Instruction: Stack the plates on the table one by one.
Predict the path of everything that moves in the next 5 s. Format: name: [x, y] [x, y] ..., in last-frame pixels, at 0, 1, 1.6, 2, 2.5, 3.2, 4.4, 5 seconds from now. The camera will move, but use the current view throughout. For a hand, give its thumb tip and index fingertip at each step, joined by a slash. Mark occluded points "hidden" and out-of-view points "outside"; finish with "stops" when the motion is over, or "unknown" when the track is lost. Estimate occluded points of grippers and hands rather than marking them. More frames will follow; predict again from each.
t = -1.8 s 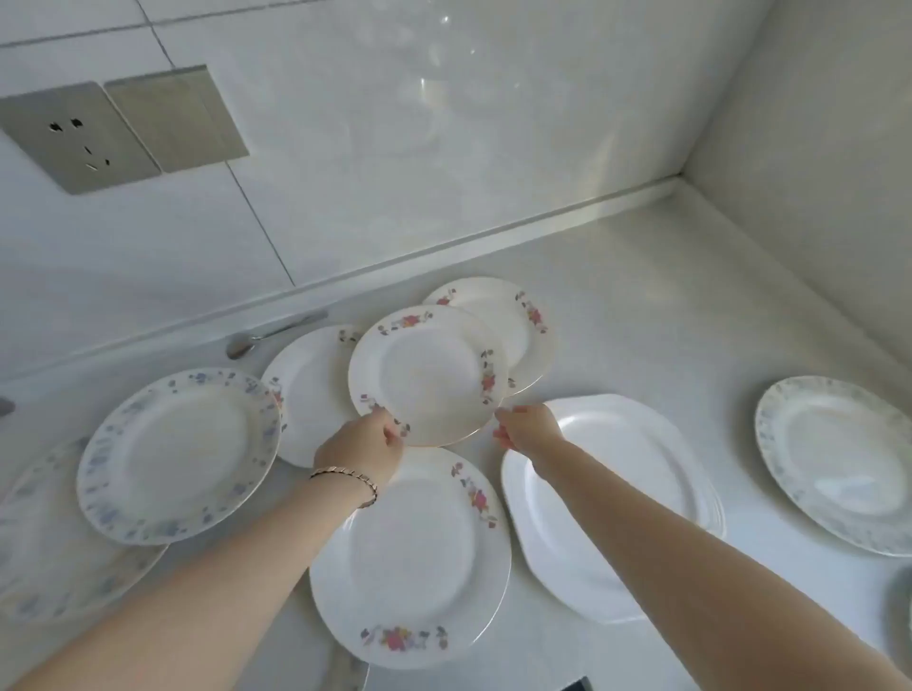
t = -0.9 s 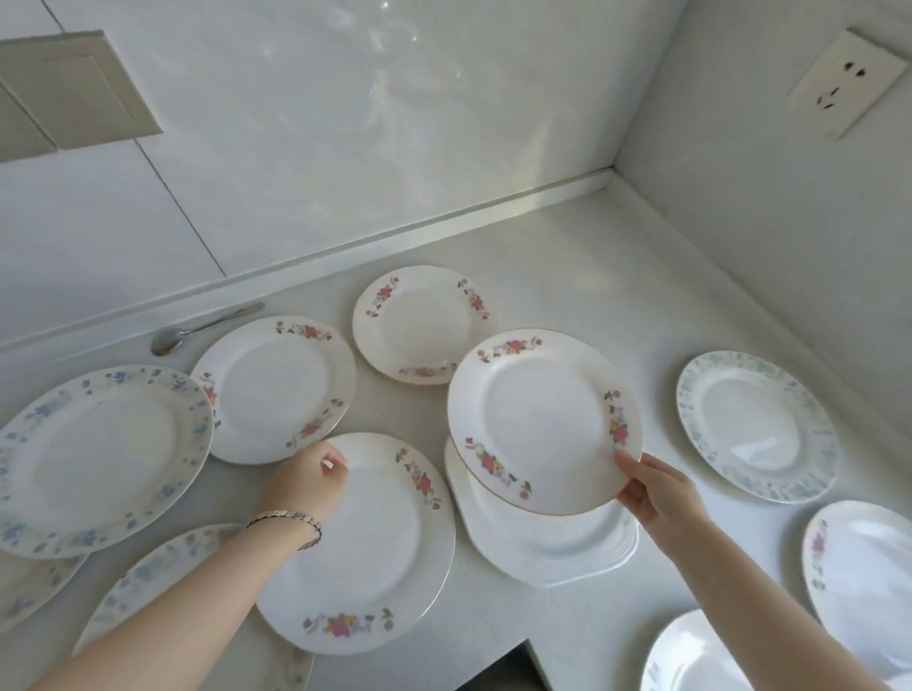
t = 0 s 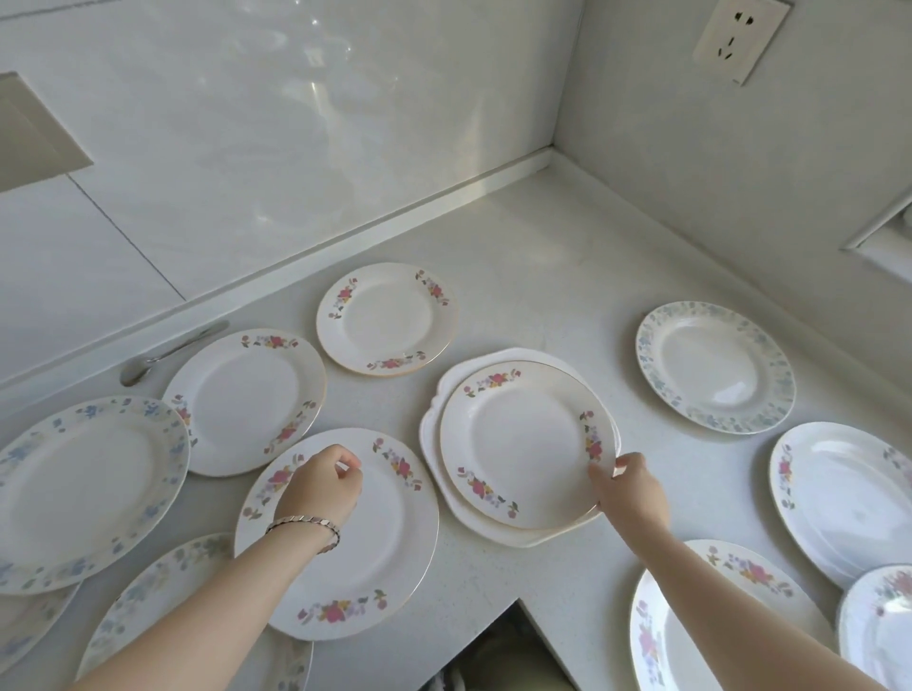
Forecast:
white plate with pink flowers: [527, 443] [522, 471] [522, 471] [522, 471] hidden hidden hidden hidden
white plate with pink flowers: [386, 319] [385, 315] [406, 311] [541, 391] [538, 447] [524, 442] [593, 456] hidden
white plate with pink flowers: [339, 531] [339, 531] [339, 531] [339, 531] [339, 531] [339, 531] [480, 432] [509, 447]
left hand: [344, 472]/[362, 470] [291, 433]/[304, 429] [282, 446]/[296, 443] [340, 470]/[357, 471] [339, 493]/[359, 493] [313, 517]/[330, 520] [395, 437]/[398, 448] [432, 450]/[425, 475]
right hand: [595, 464]/[613, 467] [410, 333]/[433, 335] [450, 330]/[453, 326] [606, 425]/[607, 412] [595, 489]/[608, 480] [578, 480]/[608, 480] [632, 504]/[630, 508] [636, 503]/[630, 501]

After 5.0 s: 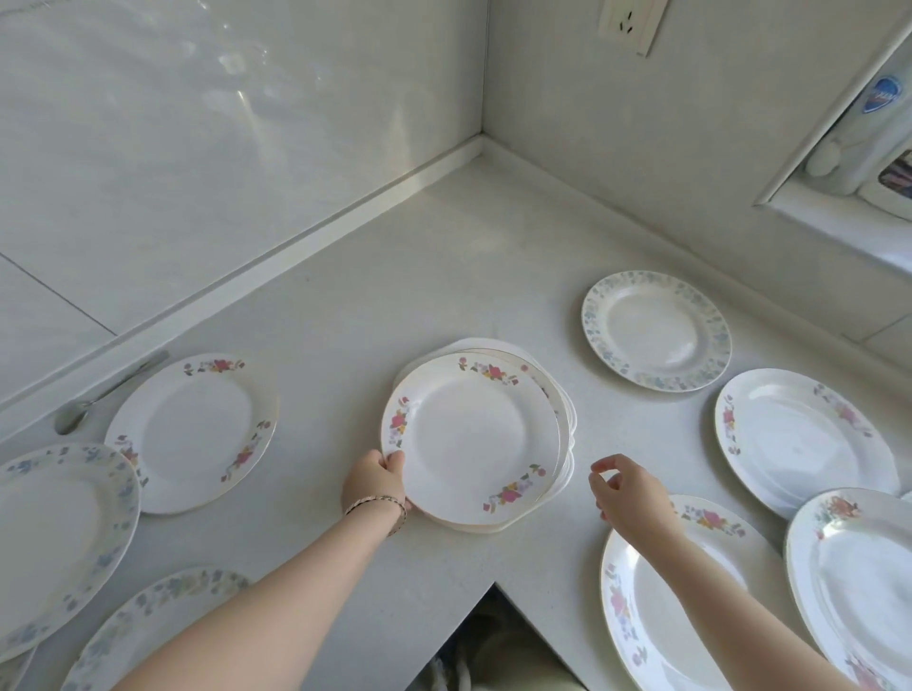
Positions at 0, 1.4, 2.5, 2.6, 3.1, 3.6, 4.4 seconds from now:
white plate with pink flowers: [470, 437] [520, 450] [520, 450] hidden hidden hidden hidden
white plate with blue floral rim: [31, 544] outside [461, 426] [483, 421] [491, 418] [483, 421] [384, 473]
white plate with grey-blue leafy rim: [164, 648] [164, 648] [164, 648] [164, 648] [164, 648] [164, 648] outside
left hand: [394, 452]/[388, 477] outside [410, 471]/[407, 459] [427, 470]/[422, 460] [424, 455]/[428, 461] [423, 453]/[414, 491] [62, 636]/[66, 663]
right hand: [594, 472]/[589, 471] [192, 557]/[210, 548] [598, 443]/[595, 445] [606, 444]/[602, 444] [598, 439]/[592, 440] [586, 448]/[582, 449] [248, 603]/[278, 581]

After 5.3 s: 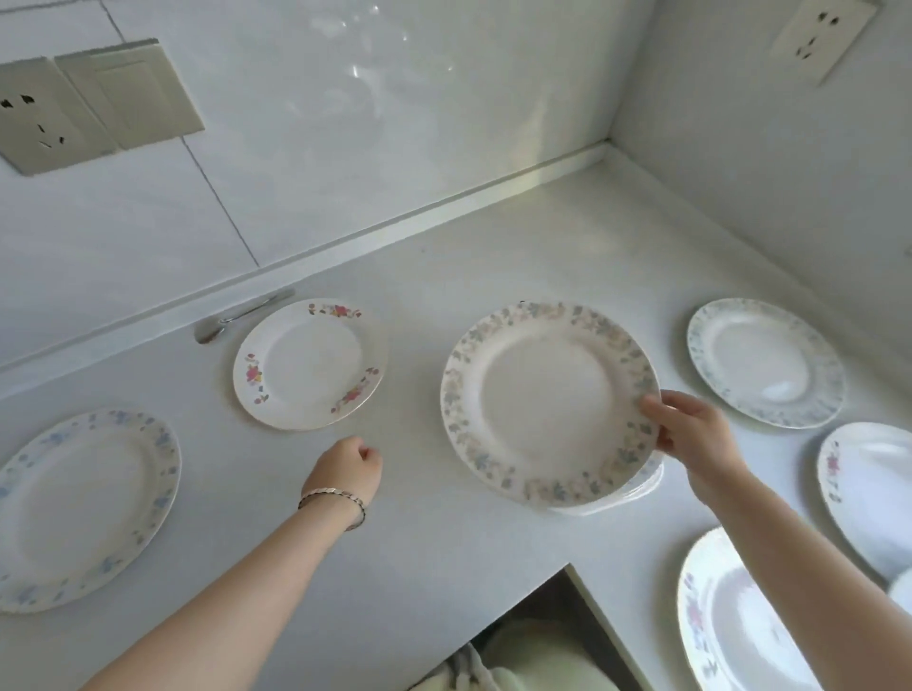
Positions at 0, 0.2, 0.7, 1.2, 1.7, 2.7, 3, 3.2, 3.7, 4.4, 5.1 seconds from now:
white plate with grey-blue leafy rim: [550, 403] [621, 407] [589, 415] [580, 413] [572, 407] [572, 407] hidden hidden hidden hidden hidden
white plate with pink flowers: [311, 362] [311, 362] [311, 362] [311, 362] [307, 364] [568, 394] [572, 417] [572, 417] [573, 414] [606, 411] [606, 411]
white plate with blue floral rim: [78, 507] [78, 507] [78, 507] [78, 507] [78, 507] [78, 507] [78, 507] [78, 507] [78, 507] [100, 504] [173, 453]
left hand: [361, 456]/[367, 472] [396, 446]/[399, 461] [391, 443]/[393, 460] [379, 455]/[381, 471] [295, 419]/[300, 420] [512, 437]/[514, 420] [520, 454]/[518, 441] [524, 442]/[516, 449] [520, 424]/[501, 459] [152, 558]/[166, 550] [149, 516]/[153, 501]
right hand: [640, 402]/[632, 404] [702, 435]/[697, 432] [665, 444]/[664, 446] [657, 448]/[679, 445] [457, 415]/[457, 405] [681, 476]/[671, 470] [701, 488]/[689, 480] [699, 490]/[687, 482] [665, 474]/[654, 466] [336, 456]/[338, 456] [380, 470]/[382, 470]

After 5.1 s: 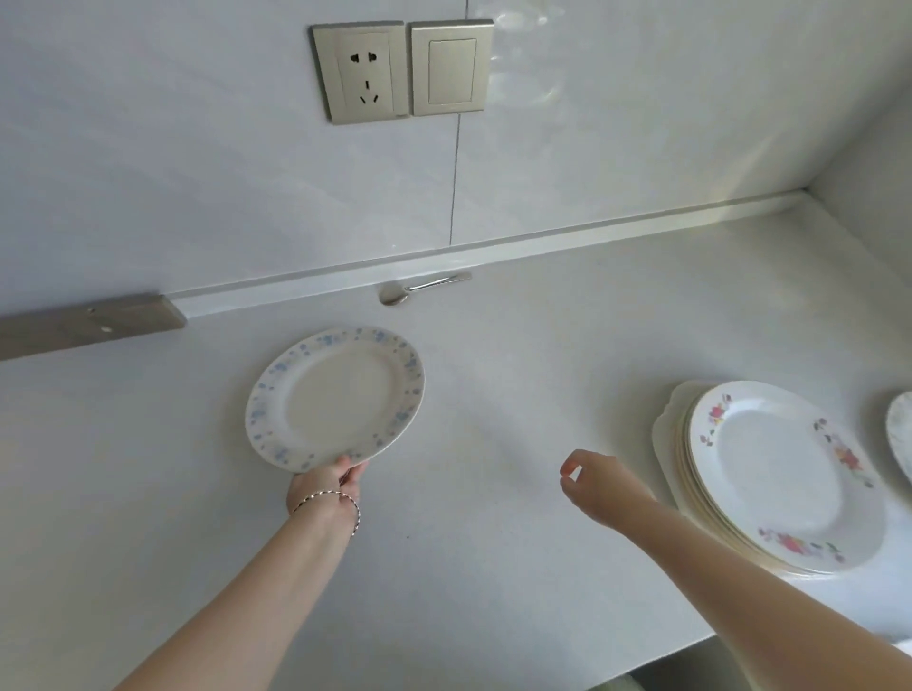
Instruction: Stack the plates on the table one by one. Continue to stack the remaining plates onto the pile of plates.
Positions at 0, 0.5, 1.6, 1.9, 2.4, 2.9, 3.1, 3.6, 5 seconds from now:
white plate with blue floral rim: [335, 399] [703, 397] [768, 467] [780, 469] [784, 467] [784, 467] [784, 467] [784, 467] hidden
left hand: [347, 457]/[346, 443] [649, 459]/[658, 440] [720, 482]/[714, 503] [752, 493]/[728, 524] outside outside outside [902, 497]/[907, 523] [665, 391]/[673, 408]
right hand: [566, 474]/[559, 473] [814, 546]/[799, 542] outside/[902, 665] outside outside outside outside outside outside

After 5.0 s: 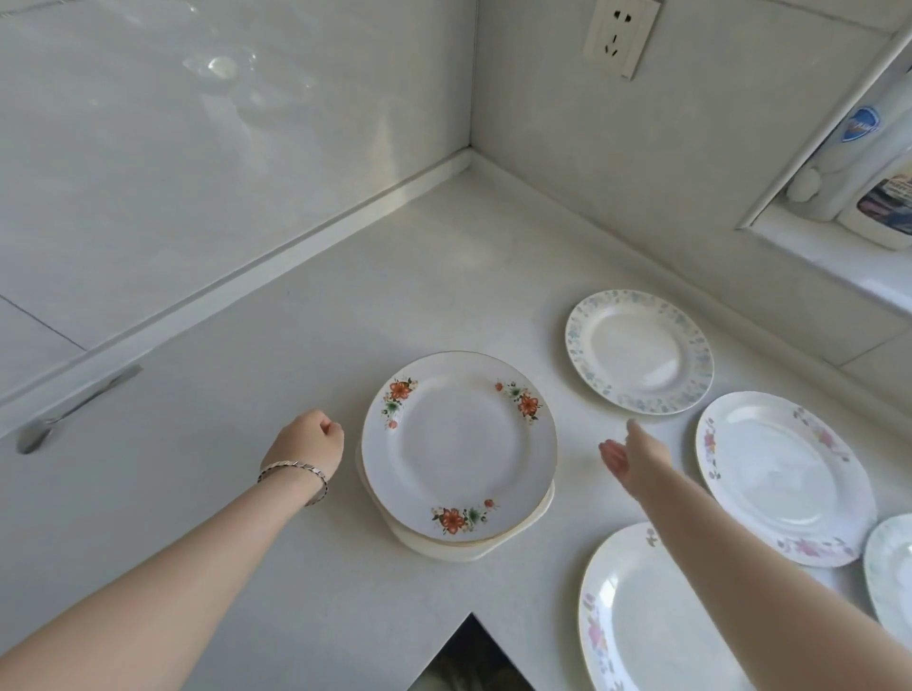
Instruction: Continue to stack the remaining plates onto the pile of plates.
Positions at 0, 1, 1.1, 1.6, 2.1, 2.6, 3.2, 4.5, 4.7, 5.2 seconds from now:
white plate with pale blue leafy rim: [638, 352] [535, 408] [516, 428] [471, 447] [465, 448] [465, 448] [465, 448] hidden hidden hidden
white plate with pink flowers: [658, 620] [658, 620] [658, 620] [658, 620] [658, 620] [675, 647] [659, 580] [454, 438] [455, 438] [425, 426]
left hand: [326, 425]/[332, 441] [326, 449]/[332, 467] [327, 456]/[335, 472] [325, 460]/[334, 475] [390, 449]/[394, 470] [605, 578]/[579, 562] [564, 483]/[571, 506] [386, 450]/[358, 476] [391, 453]/[368, 475] [530, 438]/[512, 450]
right hand: [626, 423]/[611, 436] [593, 471]/[592, 456] [576, 491]/[572, 476] [539, 492]/[545, 519] [562, 488]/[568, 538] [833, 637]/[813, 662] [819, 618]/[786, 648] [613, 509]/[610, 537] [622, 515]/[620, 543] [704, 553]/[694, 576]

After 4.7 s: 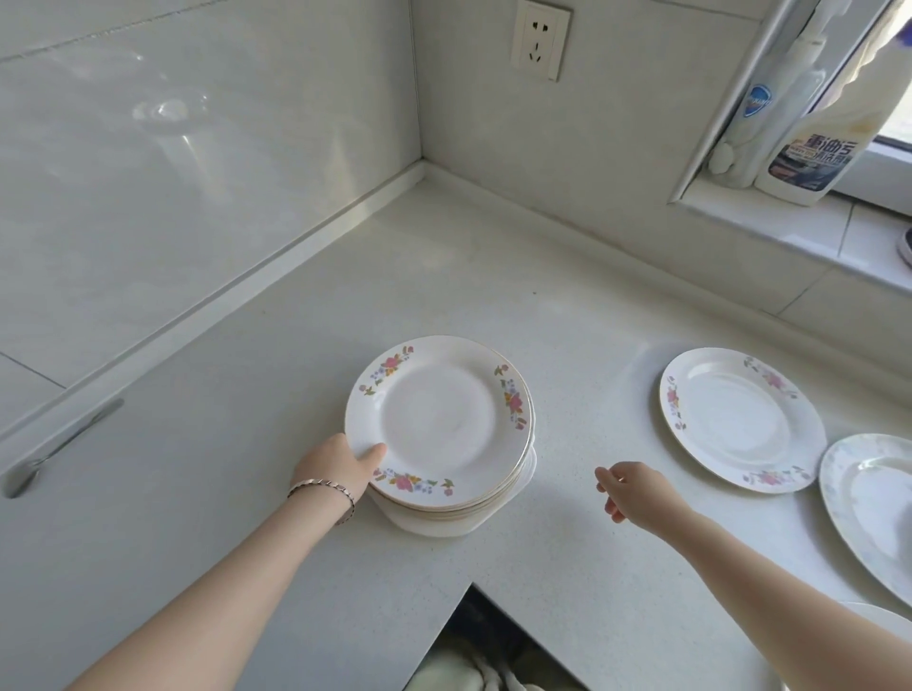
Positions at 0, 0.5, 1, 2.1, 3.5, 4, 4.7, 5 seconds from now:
white plate with pink flowers: [437, 422] [408, 415] [408, 415] [408, 415] hidden hidden hidden hidden
white plate with pink flowers: [741, 419] [741, 419] [743, 416] [478, 423] [428, 414] stops
white plate with pink flowers: outside outside outside outside outside outside [794, 447] [542, 399]
left hand: [378, 441]/[359, 465] [503, 405]/[489, 419] [636, 419]/[632, 429] [344, 411]/[353, 420] [808, 514]/[807, 522] [849, 521]/[846, 530] [618, 428]/[621, 436] [402, 400]/[408, 406]
right hand: [598, 469]/[600, 495] [675, 492]/[670, 515] [766, 465]/[753, 470] [552, 439]/[547, 433] outside outside [901, 521]/[907, 511] [624, 439]/[621, 425]

